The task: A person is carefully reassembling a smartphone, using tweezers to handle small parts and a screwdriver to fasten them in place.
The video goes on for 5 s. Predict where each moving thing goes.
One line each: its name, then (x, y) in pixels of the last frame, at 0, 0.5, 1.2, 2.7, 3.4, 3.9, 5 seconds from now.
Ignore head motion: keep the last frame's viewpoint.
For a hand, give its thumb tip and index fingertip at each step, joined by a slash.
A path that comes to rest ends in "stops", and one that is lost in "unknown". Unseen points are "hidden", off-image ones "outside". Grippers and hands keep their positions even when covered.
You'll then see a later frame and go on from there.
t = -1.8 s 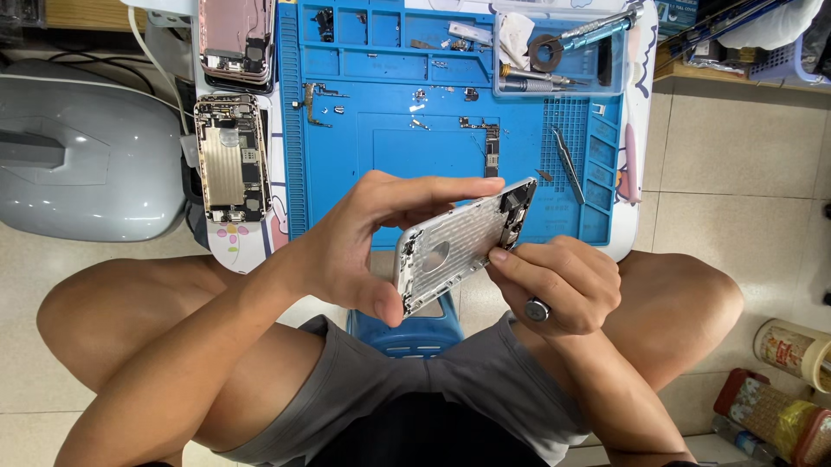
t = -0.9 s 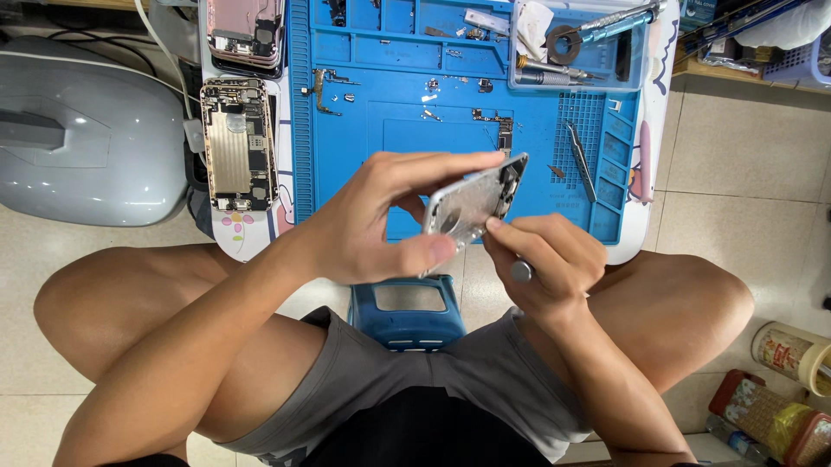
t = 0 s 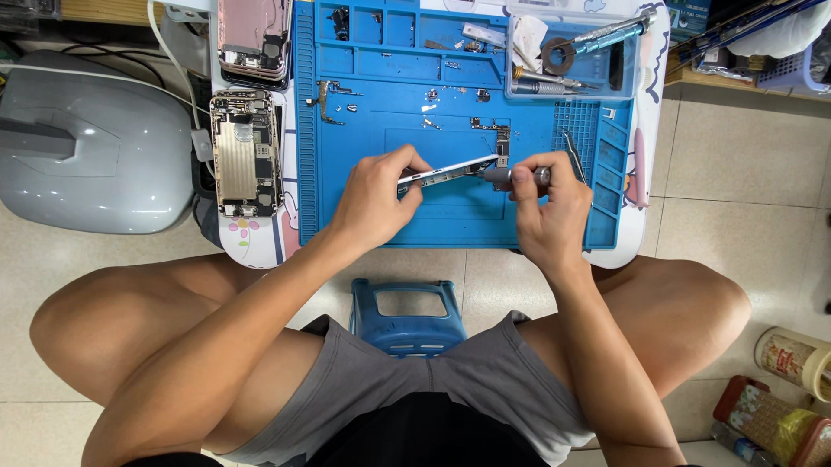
grey precision screwdriver: (512, 176) (497, 181) (493, 182) hidden hidden hidden hidden
left hand: (413, 186)/(426, 173) (420, 182)/(432, 175) (419, 182)/(432, 174) (419, 183)/(431, 171) (418, 181)/(433, 159) (420, 180)/(433, 147) (415, 176)/(422, 169)
right hand: (519, 164)/(518, 171) (488, 173)/(497, 177) (483, 175)/(490, 178) (466, 168)/(469, 168) (461, 159)/(449, 151) (447, 154)/(443, 151) (457, 147)/(444, 138)

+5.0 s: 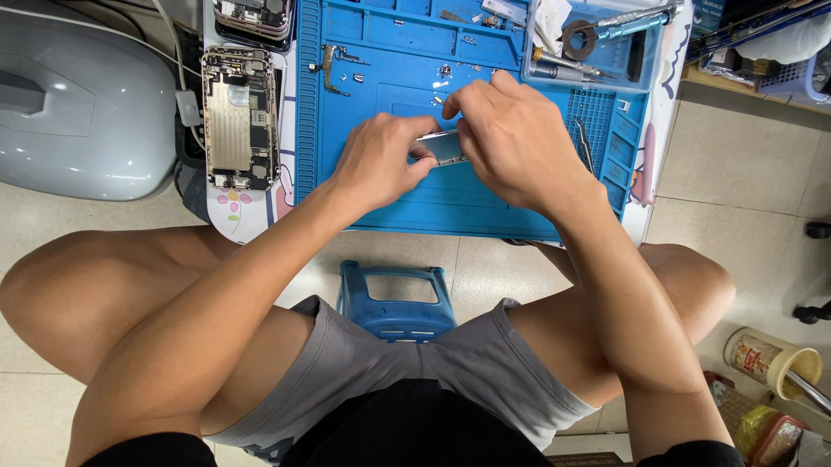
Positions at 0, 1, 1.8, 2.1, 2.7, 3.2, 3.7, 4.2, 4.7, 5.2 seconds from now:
silver phone back housing: (447, 148) (448, 150) (445, 148) (445, 149) (447, 149) (451, 150) (463, 155) stops
grey precision screwdriver: hidden hidden hidden hidden hidden hidden (548, 188) (505, 198) (508, 191) (510, 187)
left hand: (422, 156)/(430, 149) (422, 155)/(444, 139) (423, 156)/(430, 147) (423, 156)/(437, 144) (424, 158)/(443, 141) (429, 160)/(441, 146) stops
right hand: (472, 128)/(459, 116) (459, 119)/(468, 117) (459, 119)/(459, 111) (459, 116)/(468, 113) (471, 127)/(463, 116) (487, 137)/(484, 128) (561, 174)/(553, 180) (486, 187)/(487, 164) (492, 177)/(495, 143) (506, 177)/(493, 172)

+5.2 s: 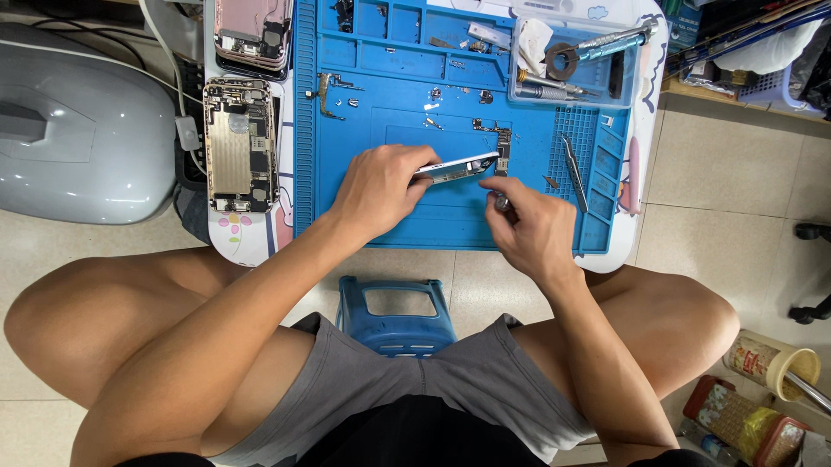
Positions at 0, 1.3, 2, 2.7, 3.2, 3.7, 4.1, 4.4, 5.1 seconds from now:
silver phone back housing: (451, 170) (479, 170) (476, 176) (467, 171) (443, 170) (444, 166) (444, 166) (445, 167) (446, 176)
grey precision screwdriver: (501, 202) (598, 165) (581, 197) (589, 173) (683, 76) (617, 72) (612, 81) (628, 73) (614, 63)
left hand: (425, 178)/(435, 169) (458, 203)/(474, 180) (459, 210)/(472, 192) (442, 179)/(462, 170) (439, 174)/(423, 179) (439, 171)/(446, 146) (439, 172)/(442, 141) (446, 186)/(442, 141) (438, 203)/(448, 150)
right hand: (497, 193)/(484, 188) (585, 148)/(559, 177) (547, 188)/(528, 201) (569, 160)/(539, 164) (722, 48)/(698, 73) (638, 45)/(631, 59) (641, 48)/(648, 68) (672, 35)/(651, 80) (630, 45)/(645, 49)

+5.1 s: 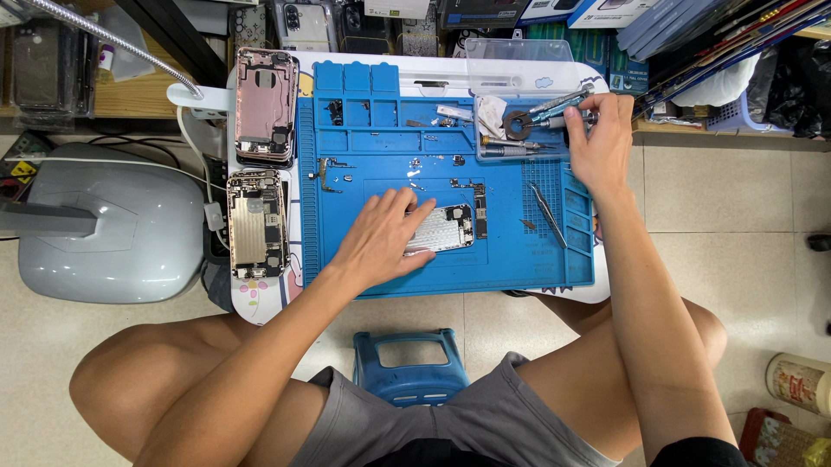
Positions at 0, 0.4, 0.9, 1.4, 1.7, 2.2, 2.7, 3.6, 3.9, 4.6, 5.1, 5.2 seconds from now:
curved metal tweezers: (548, 215) (548, 215) (545, 207) (545, 204) (546, 193) (488, 141) (455, 143) (453, 141) (454, 140) (472, 152) (467, 158) (466, 158)
left hand: (427, 254)/(431, 208) (428, 256)/(431, 212) (400, 183)/(397, 178) (412, 175)/(410, 176) (410, 175)/(408, 176) (398, 170)/(404, 174) (392, 173)/(400, 174) (407, 187)/(411, 181) (401, 189)/(404, 181) (441, 164)/(437, 143) (446, 168)/(438, 151) (448, 169)/(441, 152)
right hand: (572, 108)/(585, 109) (585, 122)/(604, 125) (543, 219)/(553, 211) (551, 218)/(555, 211) (550, 205)/(554, 199) (486, 142)/(489, 138) (462, 142)/(465, 138) (464, 143)/(463, 141) (467, 139)/(467, 140) (482, 155)/(473, 153) (477, 159)/(467, 161) (478, 160)/(468, 162)

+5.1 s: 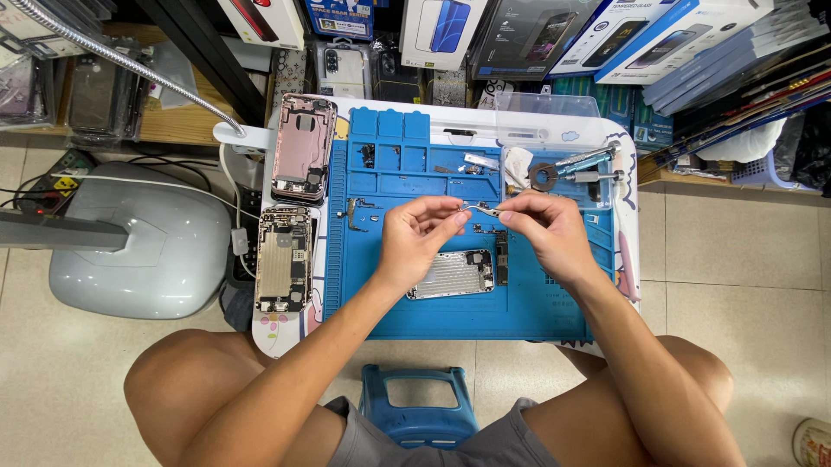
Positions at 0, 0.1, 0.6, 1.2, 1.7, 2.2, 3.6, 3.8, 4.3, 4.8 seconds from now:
curved metal tweezers: (492, 211) (491, 211) (494, 212) (500, 205) (491, 226) (484, 228) (493, 299) (493, 304) (512, 301) (499, 296)
tiny metal phone part: (466, 208) (466, 207) (466, 206) (469, 202) (462, 212) (456, 211) (470, 280) (469, 286) hidden hidden
left hand: (470, 219)/(464, 201) (473, 221)/(466, 203) (470, 220)/(463, 203) (466, 218)/(462, 195) (460, 216)/(470, 203) (456, 214)/(463, 205) (468, 282)/(474, 276) (467, 288)/(473, 281) (463, 293)/(464, 276) (434, 297)/(438, 285)
right hand: (502, 212)/(492, 213) (502, 213)/(492, 214) (503, 215)/(494, 212) (512, 205)/(503, 199) (510, 224)/(506, 227) (504, 229)/(497, 231) (507, 302)/(501, 301) (506, 307)/(500, 307) (519, 303)/(516, 305) (502, 300)/(498, 305)

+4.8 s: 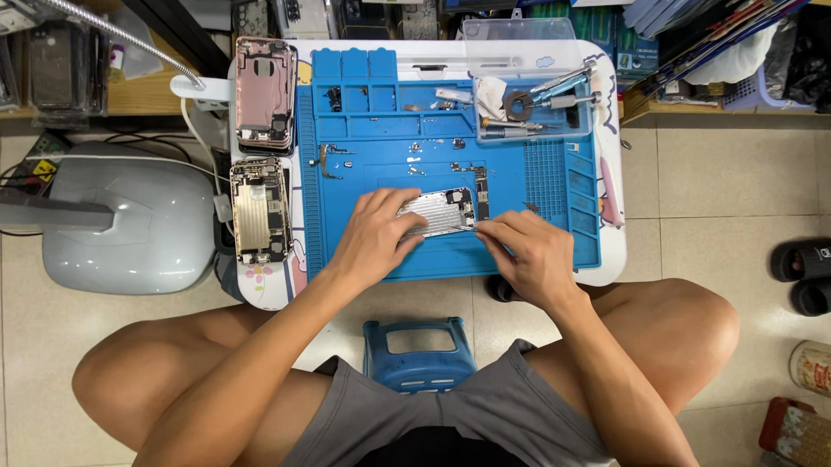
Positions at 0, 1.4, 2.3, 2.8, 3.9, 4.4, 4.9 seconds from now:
left hand: (419, 237)/(421, 225) (420, 238)/(423, 232) (420, 235)/(426, 235) (418, 233)/(424, 234) (423, 231)/(420, 235) (427, 230)/(436, 228) (415, 235)/(432, 204)
right hand: (483, 229)/(479, 234) (462, 228)/(458, 231) (465, 227)/(462, 225) (465, 230)/(462, 229) (477, 211)/(475, 194) (479, 214)/(473, 207) (476, 216)/(468, 216)

